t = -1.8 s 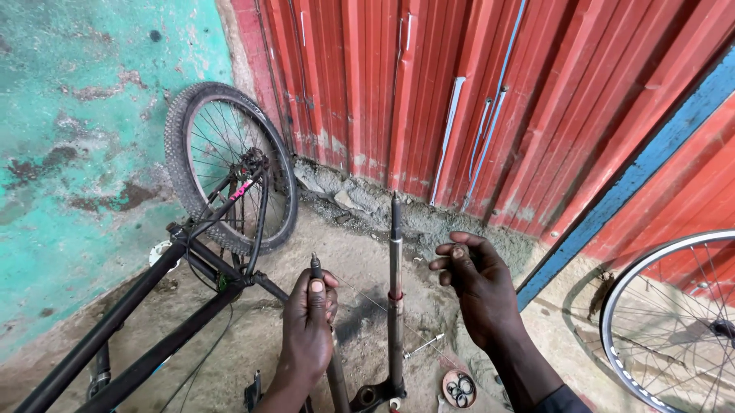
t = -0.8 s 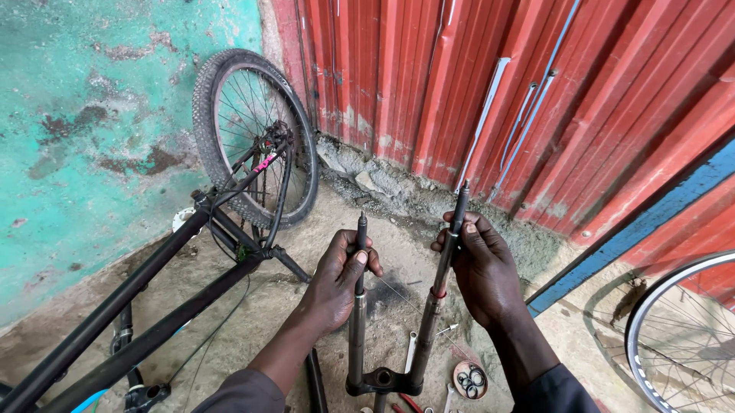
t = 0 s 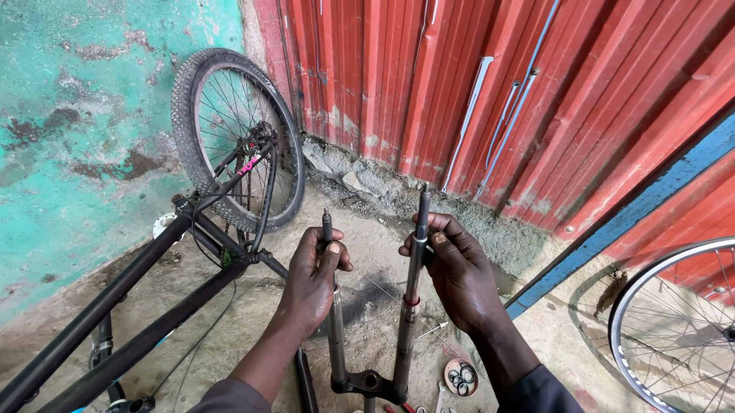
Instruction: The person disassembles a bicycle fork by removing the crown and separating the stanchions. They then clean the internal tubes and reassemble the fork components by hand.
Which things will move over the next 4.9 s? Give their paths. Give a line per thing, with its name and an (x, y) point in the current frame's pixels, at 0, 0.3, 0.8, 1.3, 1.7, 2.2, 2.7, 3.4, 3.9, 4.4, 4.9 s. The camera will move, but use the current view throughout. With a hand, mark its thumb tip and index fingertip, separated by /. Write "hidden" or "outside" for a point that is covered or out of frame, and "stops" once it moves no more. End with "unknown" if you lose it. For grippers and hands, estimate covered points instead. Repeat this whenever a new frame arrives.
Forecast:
bicycle fork crown with silver stanchions: (408, 321) (397, 323) (416, 325) (424, 327) (425, 329) (424, 325) (423, 321) (415, 326) (410, 320) (418, 313) (421, 314)
small brownish rubber bumper: hidden (427, 230) (461, 218) (473, 205) (460, 210) (455, 214) (451, 216) (436, 226) (426, 233) (445, 220) (446, 225)
left hand: (333, 244)/(341, 239) (320, 237)/(333, 234) (339, 253)/(354, 255) (351, 255)/(367, 260) (356, 254)/(368, 264) (354, 251)/(365, 260) (355, 252)/(363, 260) (345, 252)/(357, 259) (334, 248)/(348, 255) (354, 262)/(365, 264) (356, 266)/(365, 267)
right hand: (436, 234)/(417, 218) (429, 236)/(421, 211) (465, 218)/(438, 206) (496, 203)/(470, 192) (480, 207)/(454, 193) (468, 214)/(447, 198) (458, 220)/(442, 205) (451, 230)/(415, 241) (433, 232)/(404, 217) (441, 220)/(435, 201) (445, 226)/(435, 212)

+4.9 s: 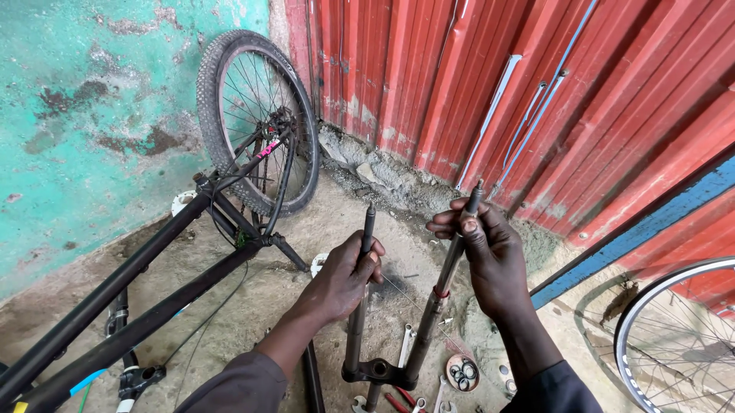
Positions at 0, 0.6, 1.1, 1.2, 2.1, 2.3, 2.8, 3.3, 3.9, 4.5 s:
bicycle fork crown with silver stanchions: (435, 305) (431, 305) (450, 320) (452, 328) (385, 324) (385, 326) (391, 324) stops
small brownish rubber bumper: (467, 218) (458, 218) (532, 191) (562, 178) (419, 232) (419, 235) (424, 236) stops
left hand: (372, 253)/(381, 255) (360, 234)/(370, 230) (386, 252)/(398, 253) (393, 259)/(405, 257) (414, 266)/(419, 270) (412, 271)/(417, 274) (401, 290)/(409, 292) (408, 292)/(413, 296) stops
right hand: (467, 219)/(457, 204) (458, 217)/(444, 202) (538, 188)/(507, 172) (567, 183)/(539, 160) (417, 240)/(409, 226) (418, 240)/(412, 227) (424, 240)/(417, 224) (424, 241)/(420, 224) (437, 243)/(425, 218) (424, 240)/(416, 225)

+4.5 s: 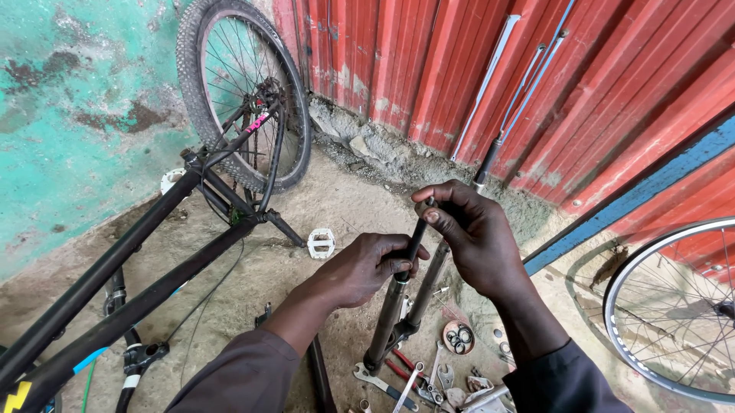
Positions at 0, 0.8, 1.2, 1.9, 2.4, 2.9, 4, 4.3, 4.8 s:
bicycle fork crown with silver stanchions: (394, 298) (399, 299) (404, 309) (403, 301) (403, 300) (398, 301) (403, 298) (399, 297) (410, 288)
left hand: (405, 266)/(410, 273) (404, 269)/(412, 277) (413, 281)/(415, 287) (412, 269)/(417, 279) (420, 265)/(416, 280) (412, 269)/(410, 282) (412, 267)/(418, 275) (409, 269)/(407, 282) (431, 281)/(430, 281)
right hand: (423, 212)/(414, 197) (441, 201)/(417, 189) (442, 206)/(418, 219) (431, 212)/(404, 193) (410, 215)/(407, 205) (427, 206)/(398, 187) (419, 198)/(406, 205) (419, 197)/(406, 203) (410, 206)/(400, 228)

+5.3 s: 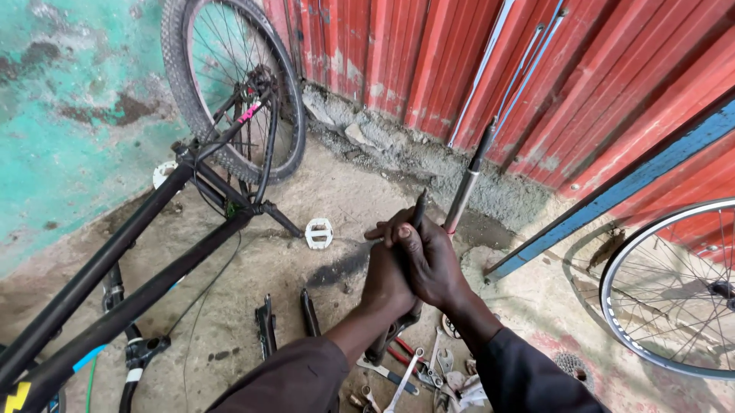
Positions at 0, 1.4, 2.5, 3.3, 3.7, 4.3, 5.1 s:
bicycle fork crown with silver stanchions: (411, 281) (392, 283) (379, 287) (381, 291) (380, 276) (382, 242) (414, 227)
left hand: (436, 281)/(434, 260) (420, 184)/(419, 221) (397, 170)/(386, 220) (391, 181)/(397, 225) (374, 163)/(391, 207) (364, 179)/(366, 196) (300, 203)/(333, 219)
right hand: (402, 224)/(390, 242) (380, 238)/(371, 253) (367, 271)/(361, 268) (348, 281)/(346, 294) (343, 268)/(343, 280) (369, 245)/(372, 260) (578, 188)/(523, 175)

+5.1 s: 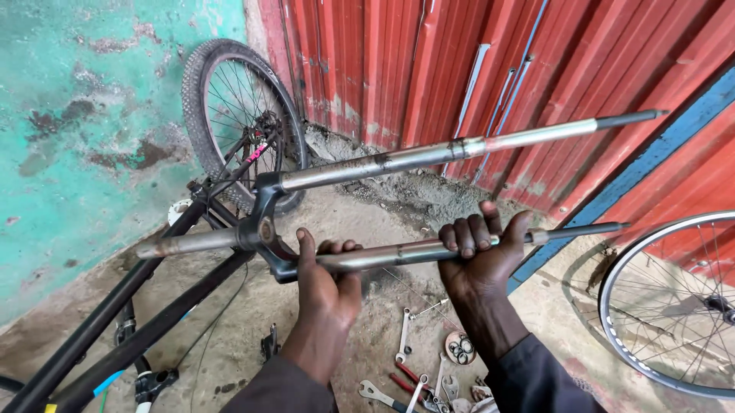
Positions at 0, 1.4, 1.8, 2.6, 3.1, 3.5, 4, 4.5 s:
bicycle fork crown with silver stanchions: (396, 255) (313, 287) (297, 277) (300, 252) (301, 263) (304, 264) (307, 275) (316, 272)
long silver combination wrench: (416, 395) (416, 395) (388, 359) outside outside (338, 386) outside outside
left hand: (293, 236)/(323, 250) (299, 225)/(296, 238) (291, 225)/(280, 231) (298, 222)/(300, 223) (297, 232)/(300, 230) (301, 229)/(302, 231) (300, 236)/(300, 249) (319, 249)/(312, 259)
right hand: (539, 214)/(489, 205) outside outside (374, 402)/(372, 403) outside (375, 395)/(372, 387) outside/(409, 401) (365, 382)/(371, 386)

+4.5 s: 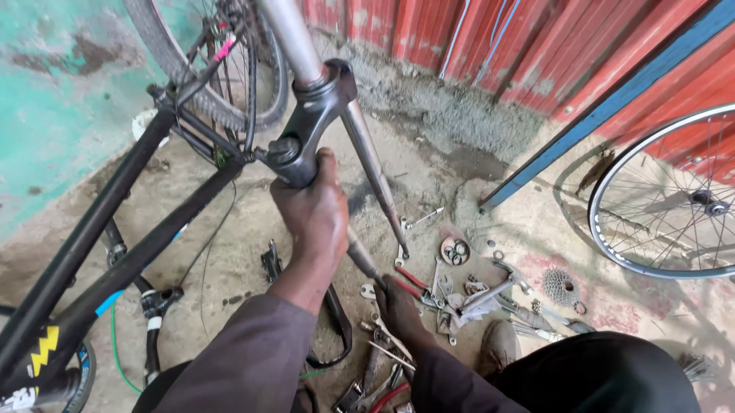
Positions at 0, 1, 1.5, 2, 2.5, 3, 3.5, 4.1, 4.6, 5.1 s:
bicycle fork crown with silver stanchions: (327, 178) (303, 191) (289, 188) (137, 206) (266, 188) (445, 164) (456, 206) (412, 217) (355, 194) (413, 179)
left hand: (329, 151)/(321, 164) (295, 155)/(288, 147) (289, 142)/(287, 144) (90, 140)/(81, 109) (188, 135)/(183, 160) (356, 156)/(434, 202) (374, 219)/(340, 182) (370, 198)/(348, 167) (378, 196)/(371, 199) (423, 203)/(413, 218)
right hand: (376, 290)/(381, 293) (341, 305)/(362, 265) (367, 305)/(369, 303) (406, 292)/(398, 281) (361, 234)/(313, 222) (496, 85)/(480, 139) (444, 171)/(450, 193) (397, 212)/(403, 213) (459, 169)/(465, 155) (483, 94)/(478, 84)

